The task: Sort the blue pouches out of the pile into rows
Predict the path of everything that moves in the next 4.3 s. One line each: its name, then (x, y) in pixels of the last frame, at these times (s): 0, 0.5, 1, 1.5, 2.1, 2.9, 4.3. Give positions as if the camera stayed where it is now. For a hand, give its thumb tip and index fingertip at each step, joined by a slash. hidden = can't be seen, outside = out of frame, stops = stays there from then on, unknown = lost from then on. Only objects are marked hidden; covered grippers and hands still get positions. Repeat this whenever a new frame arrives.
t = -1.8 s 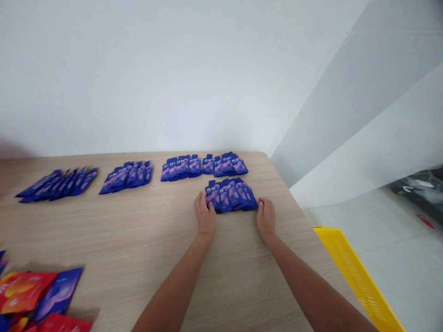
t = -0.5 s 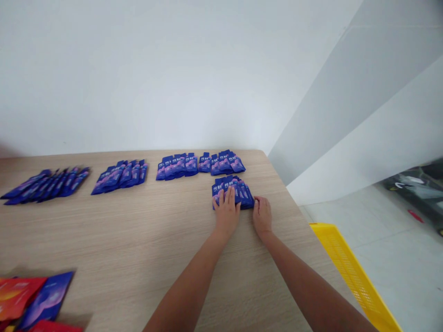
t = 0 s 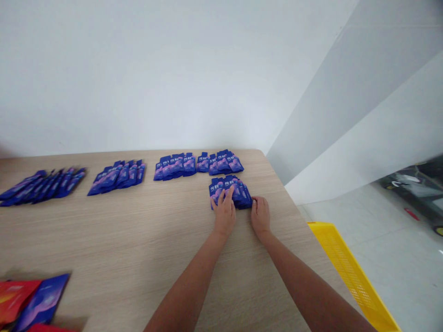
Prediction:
left hand: (230, 202)/(234, 188) (228, 203)/(236, 195) (222, 197)/(215, 187) (216, 197)/(214, 189) (226, 198)/(219, 186) (239, 198)/(234, 190) (226, 198)/(223, 190)

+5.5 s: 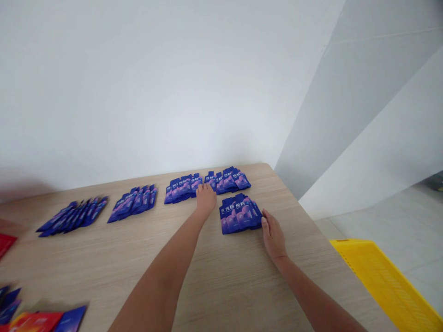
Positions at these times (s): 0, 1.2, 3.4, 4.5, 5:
blue pouch: (210, 181) (212, 167) hidden hidden hidden
left hand: (213, 192)/(210, 185) (213, 168)/(211, 165) (204, 259)/(209, 252) unknown
right hand: (263, 219)/(261, 210) (262, 219)/(261, 211) (262, 219)/(262, 213) outside outside

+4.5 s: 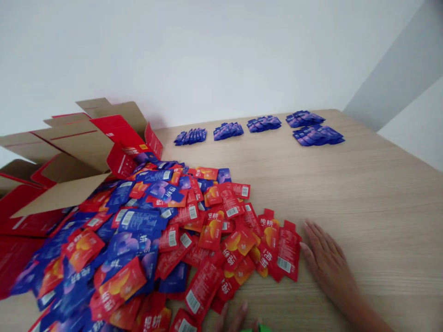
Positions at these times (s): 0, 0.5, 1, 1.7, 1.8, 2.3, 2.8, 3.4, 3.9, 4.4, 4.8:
blue pouch: hidden hidden hidden hidden hidden hidden hidden (237, 290) outside (215, 329) outside
blue pouch: hidden hidden hidden hidden hidden hidden (97, 278) (211, 295) (191, 328) (202, 305) (202, 322)
red pouch: (202, 290) (202, 290) (195, 304) (192, 304) (192, 304) (192, 304) (192, 304) hidden hidden hidden hidden
red pouch: (287, 252) (287, 252) (287, 252) (265, 238) (266, 238) (268, 234) stops
right hand: (303, 248)/(304, 224) (305, 252)/(306, 235) (292, 290)/(302, 266) (272, 268)/(260, 246) (274, 269)/(260, 247) (274, 264)/(264, 245) (273, 278)/(266, 257) (250, 296)/(246, 282) outside (228, 320)/(226, 311) outside/(213, 309)

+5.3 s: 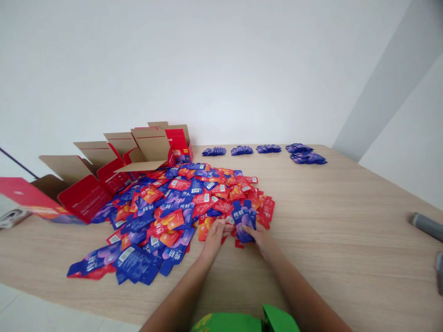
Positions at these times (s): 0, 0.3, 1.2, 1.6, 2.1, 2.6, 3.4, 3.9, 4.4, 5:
blue pouch: (244, 226) (251, 221) (234, 271) (237, 271) (236, 255) (247, 252) (273, 261) stops
blue pouch: (236, 227) (244, 223) (222, 243) (223, 246) (229, 262) (237, 258) (249, 263) stops
blue pouch: hidden hidden hidden hidden hidden hidden hidden (191, 190) (258, 239) (258, 253)
left hand: (226, 219)/(228, 224) (233, 220)/(232, 218) (223, 218)/(224, 218) (225, 223)/(226, 226) (233, 237)/(232, 237) (237, 230)/(238, 228) (203, 189)/(195, 179) (189, 189)/(192, 182) (257, 243)/(255, 245) (256, 285)/(249, 249)

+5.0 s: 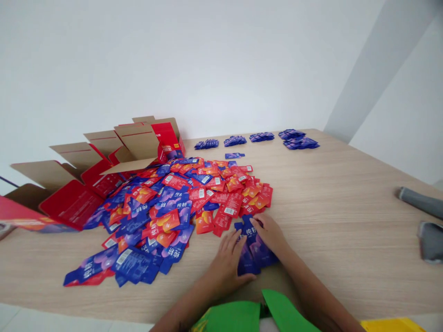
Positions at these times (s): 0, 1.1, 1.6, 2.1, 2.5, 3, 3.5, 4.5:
blue pouch: (269, 257) (269, 257) (269, 257) (269, 257) (269, 257) (269, 257) (269, 257) (282, 242)
blue pouch: (246, 260) (246, 260) (246, 260) (246, 260) (246, 260) (246, 260) (246, 260) (247, 248)
blue pouch: (255, 243) (240, 228) (240, 228) (240, 228) (240, 228) (239, 229) (240, 229) (261, 240)
blue pouch: hidden (203, 179) (190, 174) (255, 211) (252, 231) (261, 230) (256, 231) (293, 251)
left hand: (255, 272)/(247, 239) (207, 182)/(205, 174) (190, 176)/(193, 173) (250, 224)/(249, 223) (259, 232)/(251, 238) (237, 228)/(233, 221) (235, 223)/(230, 228) (262, 270)/(267, 245)
right hand: (252, 218)/(255, 226) (252, 221)/(248, 219) (252, 220)/(248, 219) (266, 207)/(259, 210) (255, 214)/(250, 217) (262, 207)/(256, 213) (259, 209)/(254, 209) (276, 210)/(272, 206)

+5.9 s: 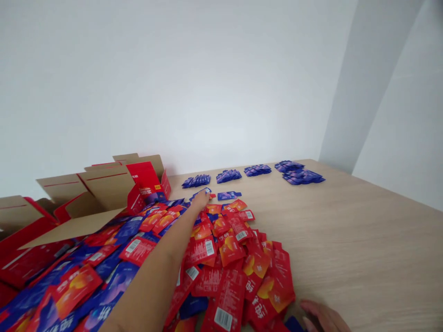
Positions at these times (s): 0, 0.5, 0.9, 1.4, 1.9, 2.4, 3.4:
blue pouch: (228, 196) (229, 194) (244, 209) (276, 241) (260, 260) (260, 260) (255, 252)
blue pouch: (201, 194) (251, 222) stops
left hand: (209, 193)/(208, 191) (227, 194)/(217, 190) unknown

